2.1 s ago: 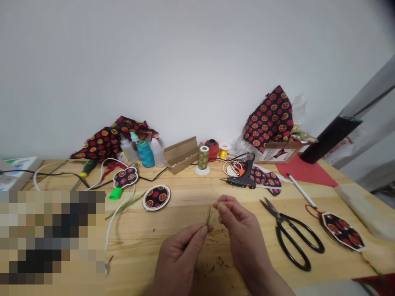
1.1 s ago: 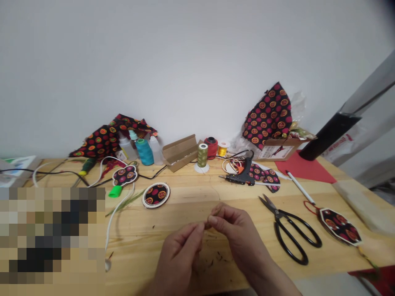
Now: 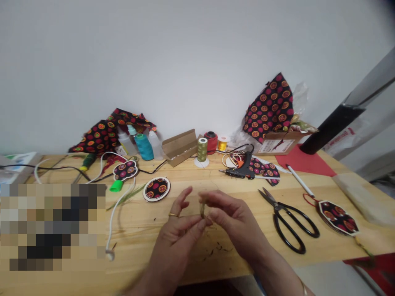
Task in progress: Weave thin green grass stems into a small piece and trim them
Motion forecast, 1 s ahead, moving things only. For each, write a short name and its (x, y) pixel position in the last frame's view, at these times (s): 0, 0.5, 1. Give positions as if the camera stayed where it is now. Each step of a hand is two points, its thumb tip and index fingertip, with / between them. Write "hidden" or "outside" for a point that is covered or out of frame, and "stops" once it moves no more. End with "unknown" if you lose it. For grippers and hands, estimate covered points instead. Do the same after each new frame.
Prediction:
bunch of thin green stems: (203, 212) (190, 207) (188, 208)
left hand: (205, 216)/(213, 218) (196, 210)/(200, 208) (195, 210)/(196, 199)
right hand: (206, 210)/(201, 201) (195, 217)/(183, 214) (201, 217)/(194, 221)

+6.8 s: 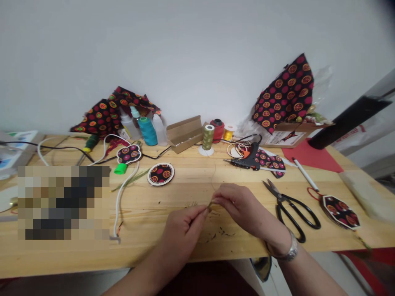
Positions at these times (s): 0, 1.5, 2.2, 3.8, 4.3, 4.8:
bunch of thin green stems: (209, 207) (195, 198) (197, 207) (186, 212) stops
black scissors: (289, 206) (237, 238) (231, 233) (276, 215) (284, 207) (284, 207)
left hand: (207, 210)/(214, 218) (194, 200)/(198, 201) (199, 207)/(207, 203) (183, 197)/(188, 196) (185, 198)/(190, 199) (182, 201)/(189, 200)
right hand: (216, 197)/(215, 202) (242, 232)/(233, 269) (228, 226)/(216, 244) (275, 219)/(275, 219) (252, 207)/(244, 202) (212, 210)/(211, 216)

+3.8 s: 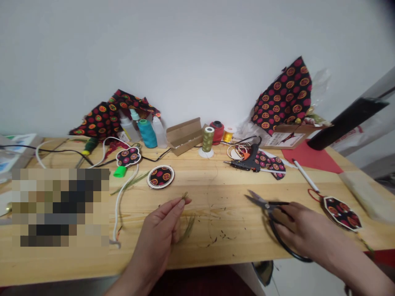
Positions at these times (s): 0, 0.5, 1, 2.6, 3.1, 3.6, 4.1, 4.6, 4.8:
bunch of thin green stems: (186, 215) (188, 218) (186, 218) (187, 203) (195, 205) (198, 205) stops
black scissors: (278, 217) (286, 209) stops
left hand: (184, 200)/(188, 199) (186, 201)/(191, 201) (183, 204)/(190, 202) (186, 202)/(194, 203) (196, 205)/(200, 205) (197, 206)/(198, 220) (198, 205)/(202, 209) (197, 204)/(203, 208) (199, 207)/(205, 212)
right hand: (277, 222)/(277, 221) (254, 209)/(245, 204) (213, 213)/(212, 219) unknown

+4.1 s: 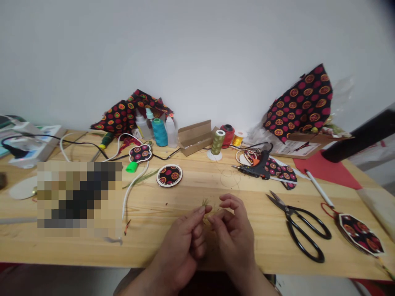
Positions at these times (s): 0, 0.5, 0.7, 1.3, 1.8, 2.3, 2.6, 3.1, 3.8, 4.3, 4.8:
bunch of thin green stems: (205, 206) (205, 206) (206, 208) (210, 210) (208, 212) (208, 215) (208, 216) (213, 217) (214, 216) (214, 216) (212, 213)
left hand: (205, 207)/(209, 211) (205, 206)/(210, 211) (207, 209)/(212, 215) (213, 213)/(212, 230) (213, 216)/(213, 228) (213, 216)/(212, 237) (214, 216)/(214, 237) (213, 218)/(212, 238) (213, 217)/(207, 242) (214, 217)/(213, 233) (210, 216)/(210, 229)
right hand: (216, 215)/(221, 207) (215, 215)/(226, 202) (210, 218)/(223, 205) (206, 218)/(221, 207) (204, 218)/(215, 209) (207, 219)/(205, 212) (208, 217)/(204, 213) (213, 214)/(212, 216) (215, 214)/(215, 216) (215, 210)/(217, 221) (216, 212)/(208, 211)

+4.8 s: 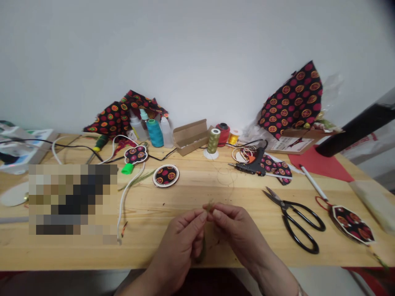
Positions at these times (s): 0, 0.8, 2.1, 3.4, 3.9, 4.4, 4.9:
bunch of thin green stems: (208, 210) (222, 208) (214, 213) (200, 212) (196, 212) (207, 218) (202, 216)
left hand: (206, 214)/(207, 227) (212, 219)/(213, 236) (213, 222)/(226, 239) (206, 208)/(208, 222) (202, 204)/(203, 212) (191, 201)/(191, 193) (217, 225)/(229, 249)
right hand: (212, 209)/(204, 209) (239, 188)/(240, 195) (224, 221)/(215, 227) (200, 295)/outside outside (229, 223)/(226, 228) (227, 227)/(217, 232)

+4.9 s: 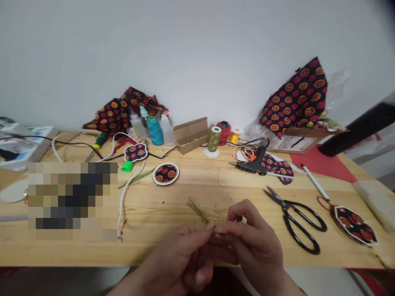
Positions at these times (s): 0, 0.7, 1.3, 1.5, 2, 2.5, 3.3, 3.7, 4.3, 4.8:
bunch of thin green stems: (202, 215) (204, 222) (197, 226) (196, 227) (193, 233) (198, 240) (201, 241) (201, 238) (203, 240) (204, 241)
black scissors: (293, 215) (293, 215) (293, 215) (293, 215) (293, 215) (291, 213) (280, 225) (248, 247) (242, 245) (242, 245)
left hand: (217, 224)/(229, 249) (212, 217)/(216, 233) (205, 208)/(207, 214) (203, 206)/(207, 213) (204, 207)/(207, 213) (201, 208)/(206, 216) (204, 212)/(210, 220) (208, 214)/(214, 227) (208, 221)/(219, 232) (208, 221)/(218, 231)
right hand: (227, 226)/(217, 232) (209, 269)/(207, 272) outside outside outside (292, 214)/(291, 207) (273, 230)/(270, 217) (243, 271)/(241, 257) (231, 259)/(229, 255) (231, 265)/(232, 260)

